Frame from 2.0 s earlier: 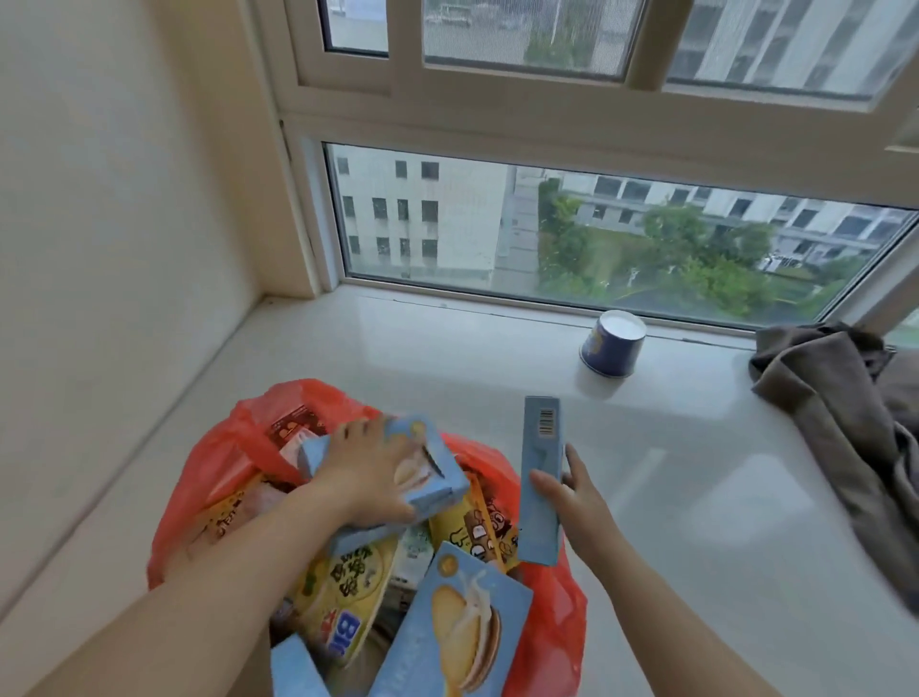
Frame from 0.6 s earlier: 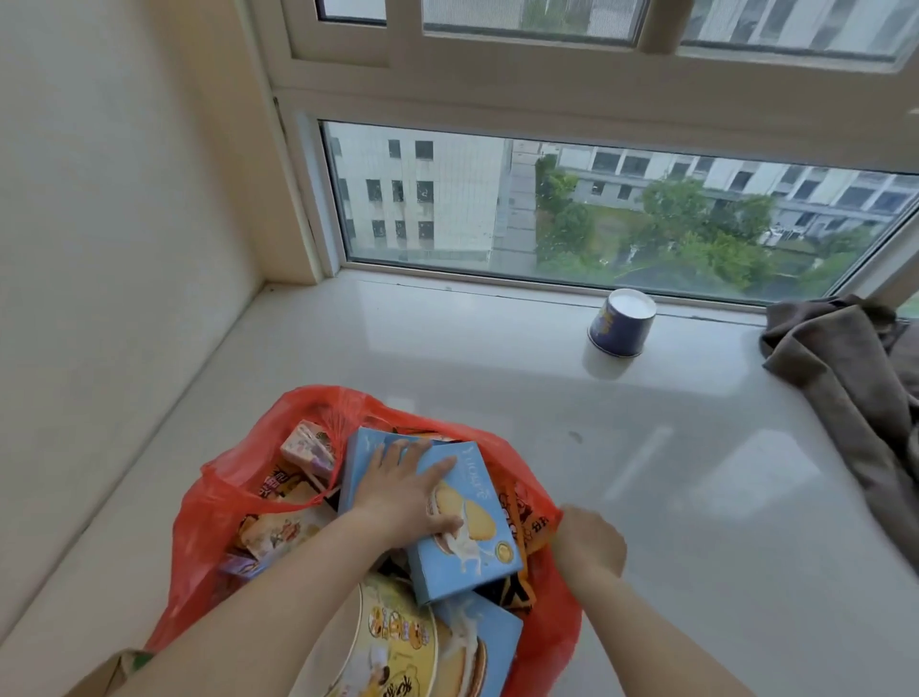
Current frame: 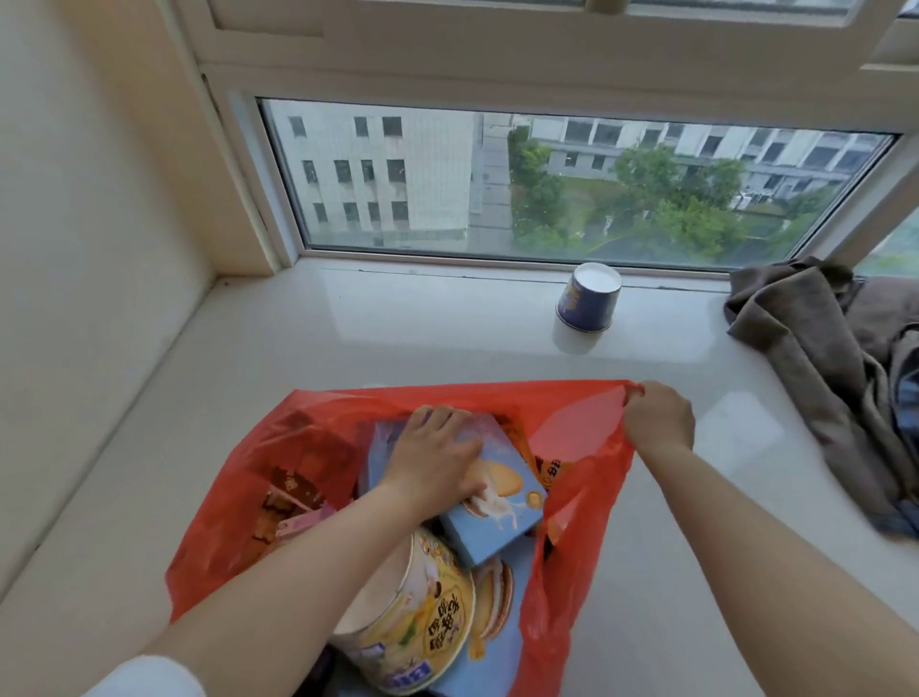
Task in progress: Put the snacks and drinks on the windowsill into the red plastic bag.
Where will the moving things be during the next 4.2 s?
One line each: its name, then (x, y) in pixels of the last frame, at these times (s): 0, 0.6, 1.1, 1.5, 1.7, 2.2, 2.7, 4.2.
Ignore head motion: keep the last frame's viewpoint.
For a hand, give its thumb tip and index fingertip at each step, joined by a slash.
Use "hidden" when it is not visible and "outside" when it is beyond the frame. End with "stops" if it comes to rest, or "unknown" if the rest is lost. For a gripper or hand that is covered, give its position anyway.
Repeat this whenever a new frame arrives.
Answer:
red plastic bag: (402, 539) (429, 612) (429, 612) (429, 612) (429, 612) (430, 623) (420, 694) (437, 613)
light blue biscuit box: (485, 492) (490, 461) (504, 451) stops
brown cardboard box with green stripe: outside outside outside outside outside outside outside (374, 645)
left hand: (474, 498)/(471, 454) (384, 473)/(373, 424) outside outside outside outside (176, 693)/outside (320, 512)/(323, 532)
right hand: (641, 391)/(630, 407) (525, 511)/(522, 466) outside outside outside outside/(354, 631) (320, 643)/(280, 556) (652, 532)/(624, 520)

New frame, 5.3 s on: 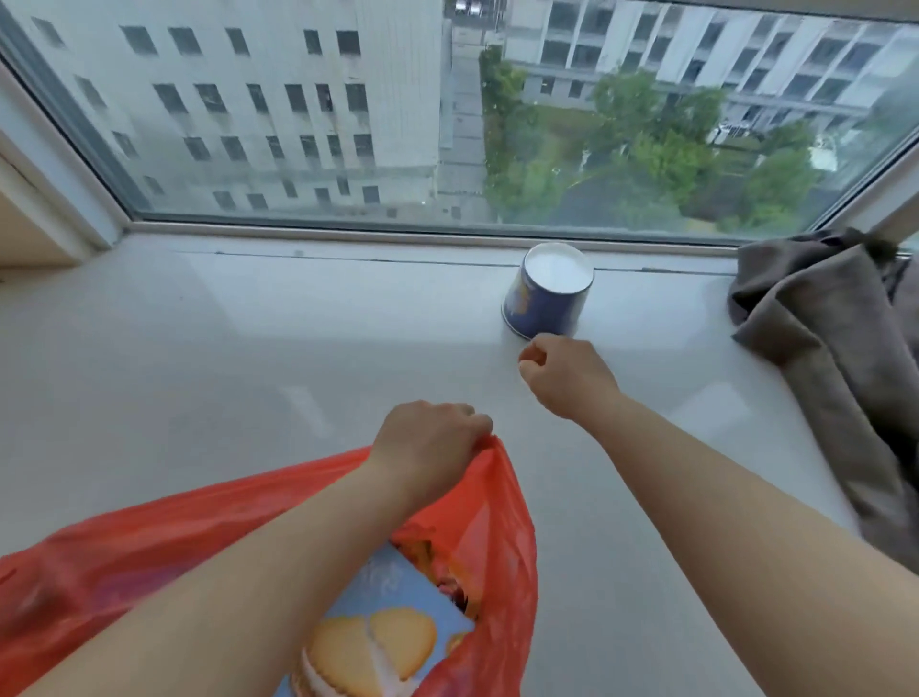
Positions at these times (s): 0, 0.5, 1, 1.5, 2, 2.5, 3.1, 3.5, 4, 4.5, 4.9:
red plastic bag: (345, 582) (401, 505) (380, 520) (380, 538) (262, 669) outside outside outside hidden hidden outside
dark blue instant noodle cup: (549, 293) (542, 294) (535, 329) (531, 385) (539, 485) hidden outside outside hidden hidden hidden
left hand: (479, 421)/(475, 424) (465, 461)/(468, 456) (470, 474)/(466, 466) (460, 481)/(445, 477) (429, 476)/(425, 471) (55, 677)/(92, 623) outside unknown
right hand: (530, 359)/(520, 360) (536, 316)/(555, 273) (502, 302)/(540, 264) (502, 372)/(529, 314) (504, 471)/(552, 391) outside/(283, 583) outside outside unknown

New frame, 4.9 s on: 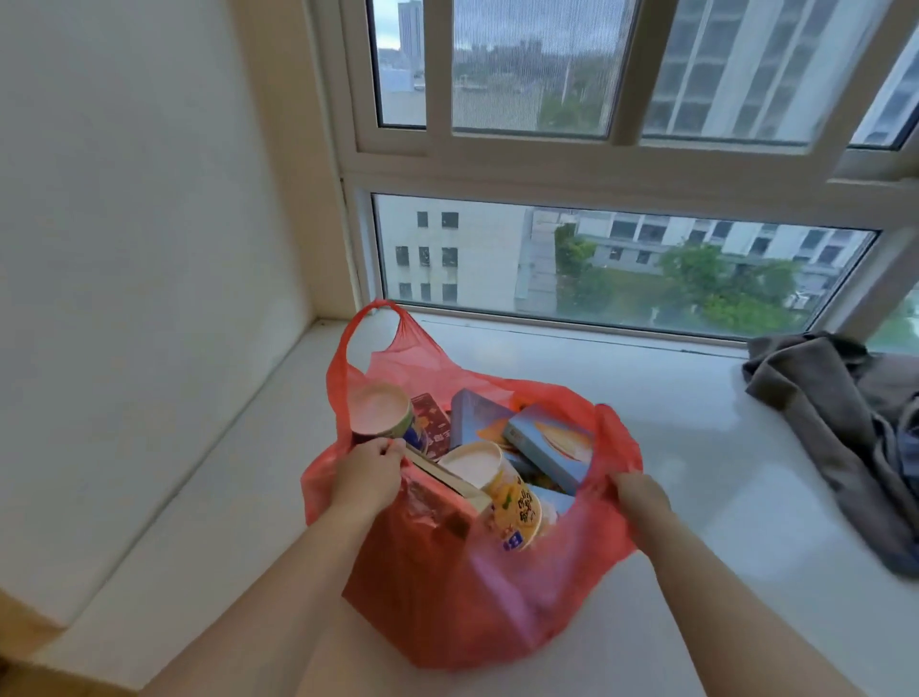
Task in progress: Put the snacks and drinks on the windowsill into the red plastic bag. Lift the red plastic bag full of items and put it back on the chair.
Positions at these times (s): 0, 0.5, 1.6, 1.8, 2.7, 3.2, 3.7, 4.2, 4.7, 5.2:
red plastic bag: (471, 510) (446, 489) (465, 469) (467, 458) (487, 449) (494, 479) (541, 548) outside hidden hidden
light blue biscuit box: (554, 447) (554, 447) (522, 422) (520, 417) (523, 405) (545, 433) (589, 509) outside hidden outside
light blue biscuit box: (482, 427) (482, 427) (465, 411) (467, 404) (460, 416) (456, 424) (457, 511) outside outside outside
brown cardboard box with green stripe: (442, 489) (442, 489) (384, 439) (395, 420) (538, 426) (537, 532) outside hidden hidden hidden
left hand: (397, 431)/(400, 442) (402, 417)/(406, 423) (458, 290)/(450, 321) (461, 238)/(473, 261) (449, 196)/(472, 198) (409, 200)/(442, 202) (352, 172)/(407, 205) unknown
right hand: (611, 477)/(603, 476) (557, 310)/(563, 311) (556, 328)/(553, 334) (567, 281)/(574, 291) (672, 271)/(672, 273) (697, 245)/(702, 245) (624, 180)/(618, 222) (211, 234)/(178, 338) unknown

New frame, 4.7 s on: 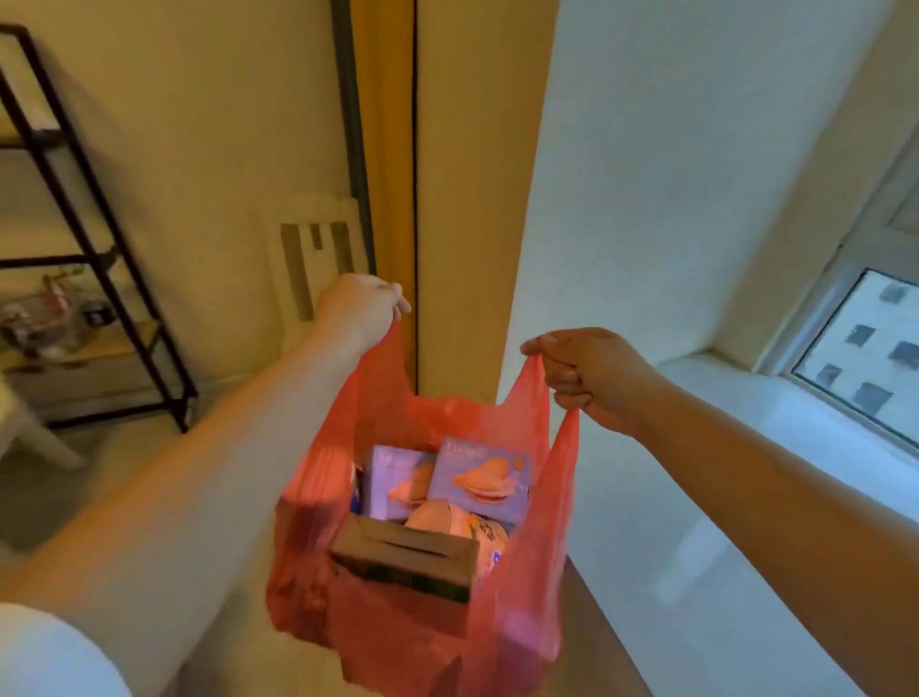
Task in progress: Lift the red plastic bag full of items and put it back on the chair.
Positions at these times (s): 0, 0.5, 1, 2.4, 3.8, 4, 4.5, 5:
red plastic bag: (424, 539) (329, 609) (366, 563) (349, 382) (322, 255) (323, 246) (311, 237) (317, 239)
light blue biscuit box: (481, 480) (360, 541) (384, 511) (362, 355) (332, 239) (332, 231) (323, 225) (325, 228)
light blue biscuit box: (402, 483) (299, 566) (338, 537) (327, 365) (305, 244) (307, 236) (299, 225) (302, 230)
brown cardboard box with green stripe: (405, 558) (331, 639) (375, 607) (350, 401) (320, 260) (324, 251) (309, 244) (321, 246)
dark blue instant noodle cup: (355, 489) (264, 590) (310, 566) hidden hidden hidden hidden hidden
left hand: (394, 280)/(405, 310) (263, 481)/(279, 494) (287, 484)/(298, 497) (302, 320)/(312, 327) (282, 202)/(289, 205) (281, 199)/(290, 202) (288, 199)/(296, 204) (281, 202)/(289, 205)
right hand: (541, 341)/(526, 355) (407, 479)/(415, 474) (396, 476)/(396, 472) (367, 319)/(372, 322) (337, 204)/(339, 206) (336, 197)/(338, 199) (338, 204)/(335, 204) (348, 207)/(346, 213)

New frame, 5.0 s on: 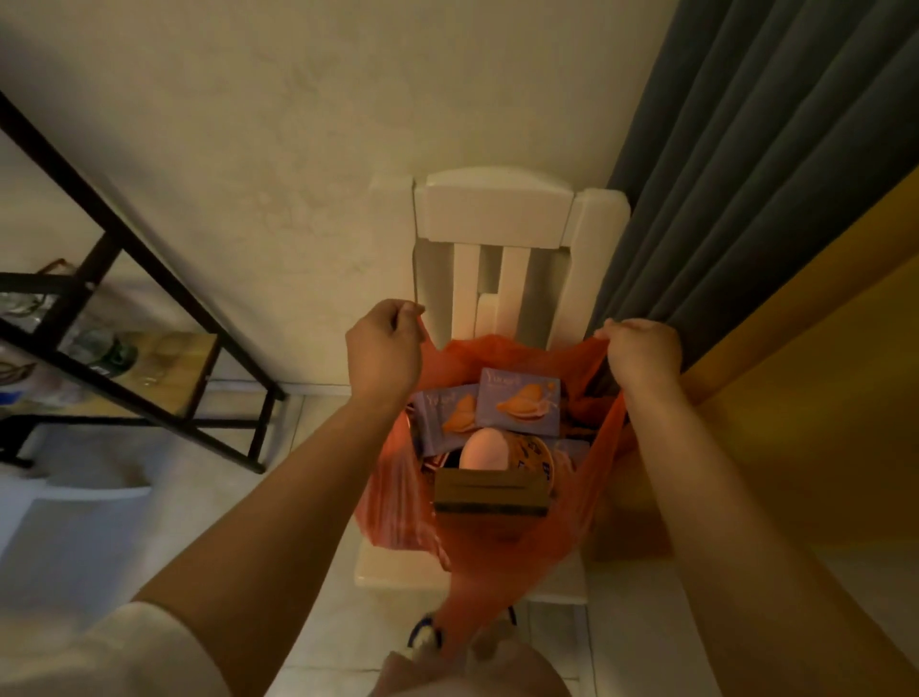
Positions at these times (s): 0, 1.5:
red plastic bag: (485, 467) (439, 491)
light blue biscuit box: (518, 402) (504, 416)
light blue biscuit box: (447, 417) (436, 434)
brown cardboard box with green stripe: (491, 493) (448, 532)
left hand: (398, 303)/(423, 306) (406, 441)/(363, 387)
right hand: (610, 319)/(596, 331) (535, 483)/(557, 431)

